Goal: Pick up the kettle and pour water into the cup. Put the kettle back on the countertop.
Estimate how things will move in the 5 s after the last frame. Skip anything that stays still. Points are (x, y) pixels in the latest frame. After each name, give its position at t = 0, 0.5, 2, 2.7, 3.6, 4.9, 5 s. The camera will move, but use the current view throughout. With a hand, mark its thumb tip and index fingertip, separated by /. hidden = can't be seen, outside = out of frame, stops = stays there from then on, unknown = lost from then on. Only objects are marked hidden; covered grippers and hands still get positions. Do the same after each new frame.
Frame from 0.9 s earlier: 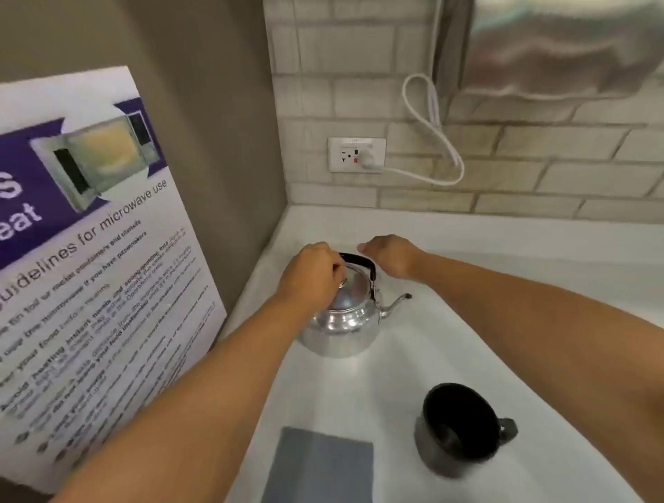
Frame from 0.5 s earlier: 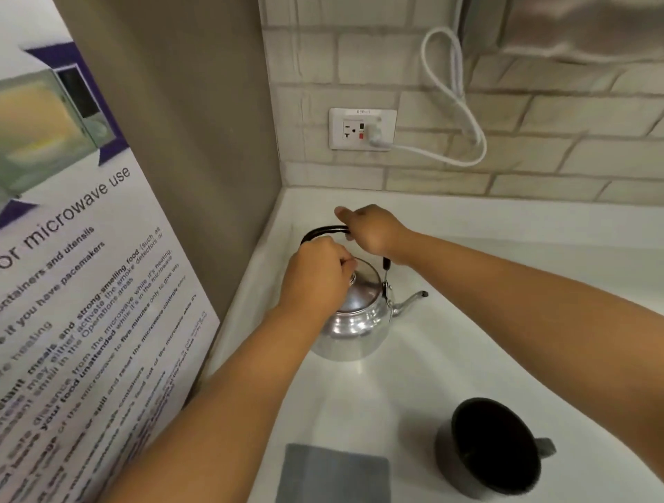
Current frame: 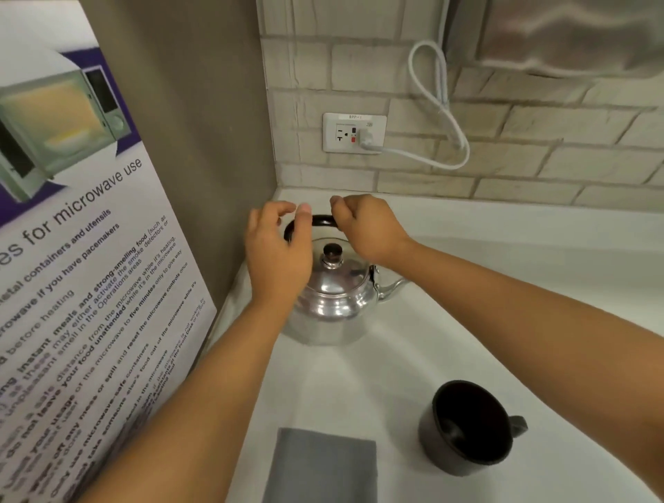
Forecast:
silver kettle with black handle: (331, 290) (342, 310) (433, 429) (437, 420) (443, 420) (347, 293) (348, 291)
left hand: (305, 207)/(305, 214) (301, 191)/(282, 245) (433, 257)/(393, 309) (470, 244)/(425, 286) (457, 252)/(415, 298) (317, 215)/(309, 245) (319, 217)/(308, 249)
right hand: (335, 196)/(348, 231) (450, 200)/(423, 221) (524, 386)/(528, 426) (521, 385)/(528, 427) (521, 387)/(525, 427) (366, 232)/(368, 232) (365, 232)/(368, 234)

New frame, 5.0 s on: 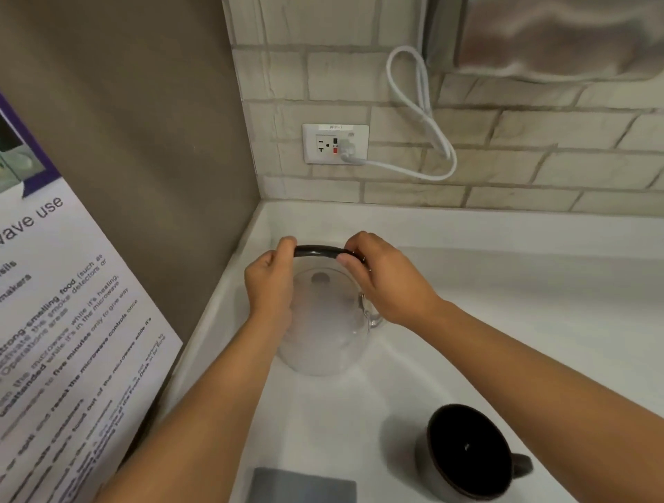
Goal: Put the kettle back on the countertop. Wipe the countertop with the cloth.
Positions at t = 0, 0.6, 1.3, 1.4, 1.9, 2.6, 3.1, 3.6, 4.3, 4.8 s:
gray folded cloth: (303, 491) (303, 491) (303, 491) (303, 491) outside (333, 428) outside outside outside outside
left hand: (293, 237)/(282, 272) (307, 223)/(294, 254) (300, 228)/(282, 261) (311, 253)/(293, 286) outside/(327, 486) (396, 458)/(387, 408) outside outside/(395, 485) (392, 491)/(383, 449) (391, 487)/(385, 455)
right hand: (341, 253)/(347, 255) (343, 243)/(347, 252) (364, 253)/(362, 258) (381, 275)/(373, 276) outside/(567, 492) outside/(560, 491) outside/(567, 492) outside/(527, 496) outside outside

